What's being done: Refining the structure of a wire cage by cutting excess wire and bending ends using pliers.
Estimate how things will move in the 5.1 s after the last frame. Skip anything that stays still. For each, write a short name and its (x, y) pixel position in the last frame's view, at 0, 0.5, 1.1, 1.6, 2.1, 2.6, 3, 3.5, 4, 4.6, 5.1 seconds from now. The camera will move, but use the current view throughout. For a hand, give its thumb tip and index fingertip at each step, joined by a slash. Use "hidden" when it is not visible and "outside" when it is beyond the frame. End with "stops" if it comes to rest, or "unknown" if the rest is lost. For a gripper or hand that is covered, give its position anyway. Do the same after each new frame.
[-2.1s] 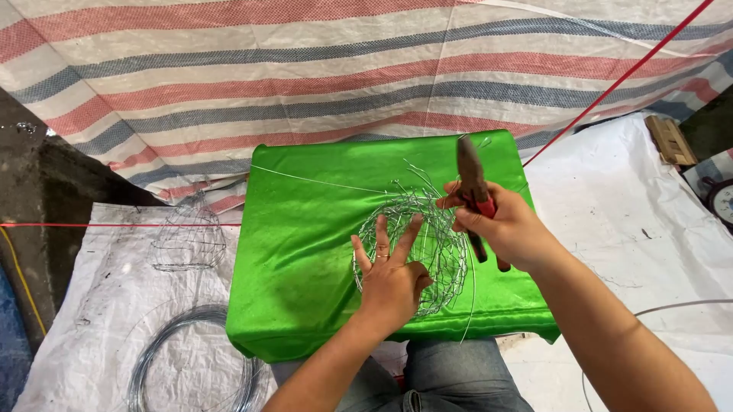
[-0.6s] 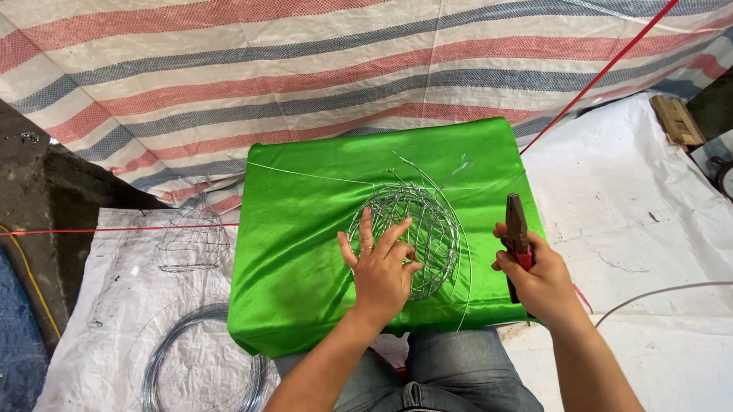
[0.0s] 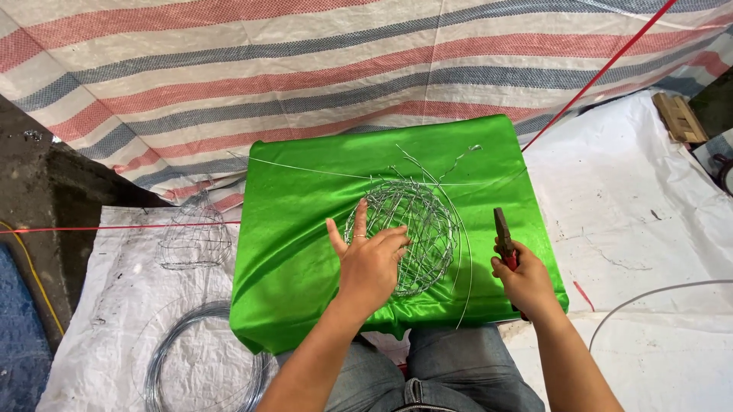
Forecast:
red-handled pliers: (510, 259) (515, 263) (514, 269) (516, 265) (511, 274) stops
wire cage with hook: (403, 235) (402, 237) (397, 221) (388, 206) (390, 202) (390, 199) (395, 202) (406, 205) (407, 205) (409, 214) (402, 225)
left hand: (408, 248)/(406, 242) (399, 278)/(390, 270) (392, 260)/(402, 253) (368, 240)/(384, 220) (373, 235)/(391, 213) (355, 243)/(348, 215) (383, 252)/(364, 220) (393, 233)/(392, 209) (409, 242)/(392, 203) (380, 214)/(383, 211) (386, 222)/(390, 221)
right hand: (493, 261)/(501, 245) (502, 266)/(513, 245) (499, 277)/(510, 256) (501, 270)/(517, 245) (472, 259)/(474, 244) (400, 266)/(421, 231) (405, 261)/(421, 227) (409, 270)/(425, 216) (410, 277)/(425, 222) (425, 276)/(424, 255) (430, 283)/(425, 269)

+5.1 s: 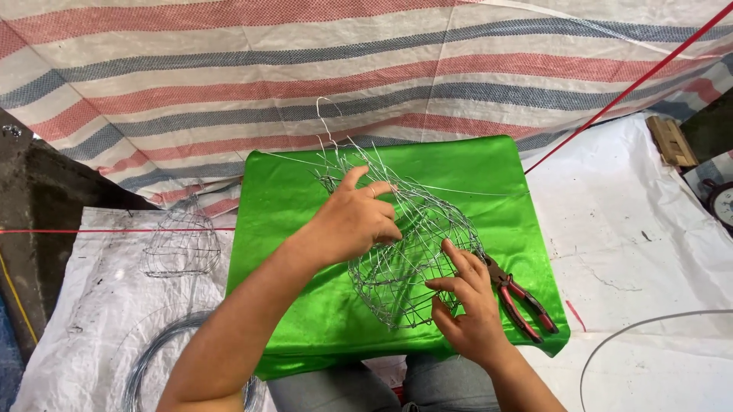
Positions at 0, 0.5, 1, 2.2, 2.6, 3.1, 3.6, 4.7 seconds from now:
left hand: (390, 240)/(394, 238) (393, 225)/(404, 232) (405, 235)/(416, 225) (409, 255)/(397, 248) (406, 250)/(401, 251) (389, 265)/(397, 247) (396, 265)/(376, 259) (404, 256)/(389, 252)
right hand: (434, 302)/(429, 288) (438, 304)/(429, 289) (443, 307)/(436, 294) (443, 311)/(438, 299) (443, 307)/(434, 299) (443, 305)/(435, 295) (437, 306)/(428, 299) (436, 308)/(428, 301)

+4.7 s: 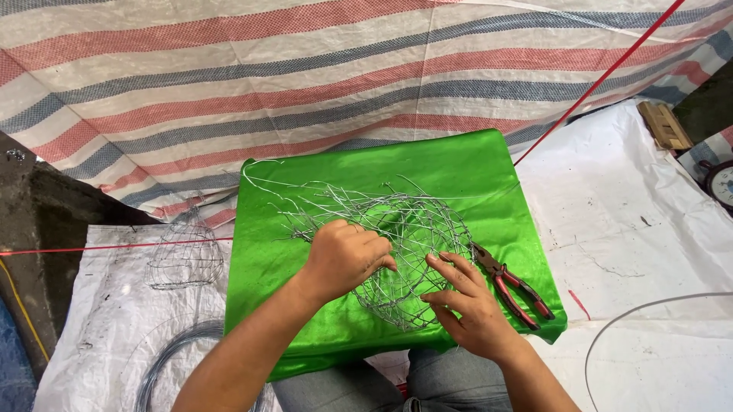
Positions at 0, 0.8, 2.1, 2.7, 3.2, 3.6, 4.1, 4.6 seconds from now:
wire cage with hook: (399, 252) (400, 251) (398, 254) (393, 269) (391, 265) (379, 255) (383, 254) (389, 245)
left hand: (396, 257)/(381, 253) (373, 241)/(376, 231) (262, 212)/(313, 171) (288, 217)/(334, 187) (277, 302)/(317, 241) (309, 313)/(329, 258) (334, 306)/(335, 251) (341, 302)/(340, 251)
right hand: (431, 307)/(423, 301) (436, 306)/(430, 298) (441, 313)/(436, 305) (446, 324)/(442, 309) (464, 332)/(470, 312) (426, 351)/(430, 329) (436, 325)/(432, 315) (441, 299)/(434, 296)

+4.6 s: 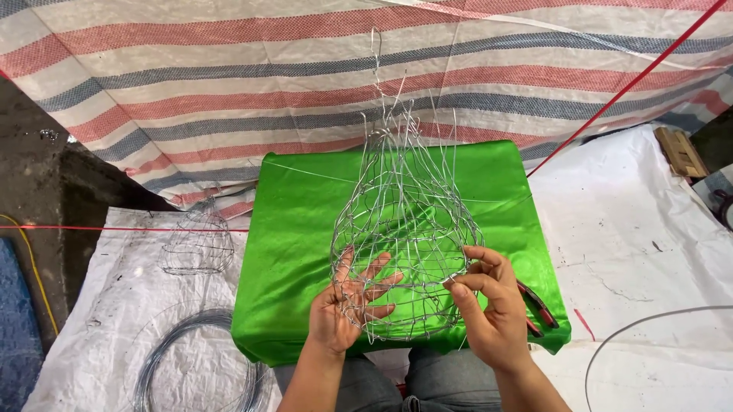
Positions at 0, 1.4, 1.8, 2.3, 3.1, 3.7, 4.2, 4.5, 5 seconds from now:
wire cage with hook: (403, 238) (411, 228) (417, 220) (415, 230) (411, 223) (408, 216) (406, 217) (409, 220) (412, 231)
curved wire strand: hidden hidden hidden hidden hidden (472, 281) (472, 281) (469, 289) (532, 249)
left hand: (352, 290)/(354, 243) (353, 270)/(361, 242) (387, 309)/(364, 245) (379, 306)/(376, 251) (380, 296)/(376, 257) (374, 288)/(381, 254) (377, 289)/(378, 257) stops
right hand: (453, 290)/(445, 288) (454, 243)/(460, 224) (467, 247)/(472, 239) (505, 259)/(501, 251) (420, 308)/(435, 296) (487, 324)/(473, 302) (473, 346)/(469, 340) (474, 346)/(474, 342) (542, 241)/(536, 215)

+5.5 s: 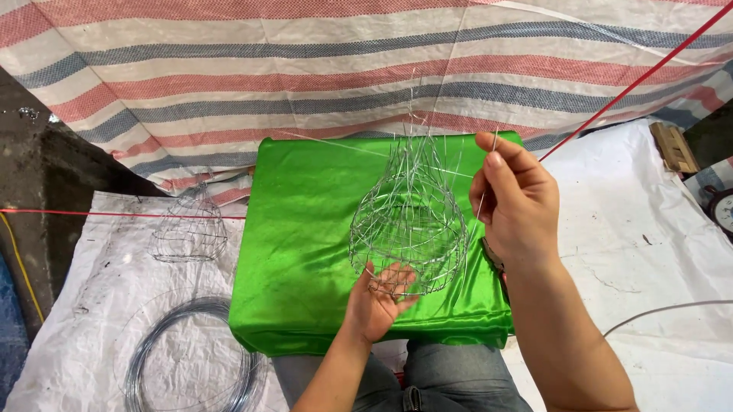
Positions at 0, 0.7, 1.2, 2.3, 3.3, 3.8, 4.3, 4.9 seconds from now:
curved wire strand: (482, 197) (482, 200) (465, 184) (456, 195) (442, 191) stops
left hand: (368, 263)/(398, 262) (369, 266)/(408, 272) (378, 271)/(418, 280) (387, 273)/(422, 278) (425, 303)/(418, 277) stops
right hand: (493, 157)/(483, 140) (495, 142)/(484, 128) (471, 138)/(462, 126) (437, 254)/(438, 225) (433, 234)/(438, 217) (437, 230)/(442, 212) (437, 225)/(442, 207) (437, 223)/(443, 202)

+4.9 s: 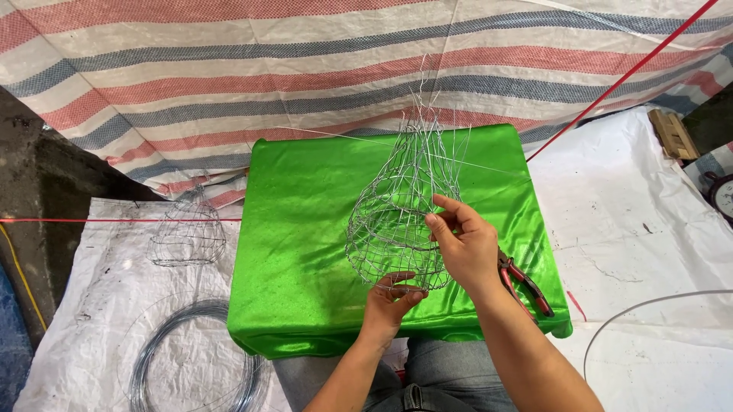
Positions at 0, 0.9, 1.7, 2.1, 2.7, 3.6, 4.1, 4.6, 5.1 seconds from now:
wire cage with hook: (405, 214) (406, 212) (400, 203) (394, 198) (392, 196) (391, 192) stops
left hand: (422, 297)/(413, 275) (420, 294)/(409, 269) (399, 277)/(382, 276) (405, 280)/(394, 265) (413, 267)/(399, 270) (410, 254)/(397, 262) (427, 255)/(418, 262) (433, 265)/(422, 257) (422, 250)/(411, 239)
right hand: (429, 220)/(434, 199) (426, 258)/(436, 233) (410, 237)/(417, 211) (402, 231)/(405, 205) (396, 221)/(396, 201) (424, 260)/(423, 259) (427, 267)/(419, 258) (434, 266)/(428, 260) (433, 263)/(426, 260)

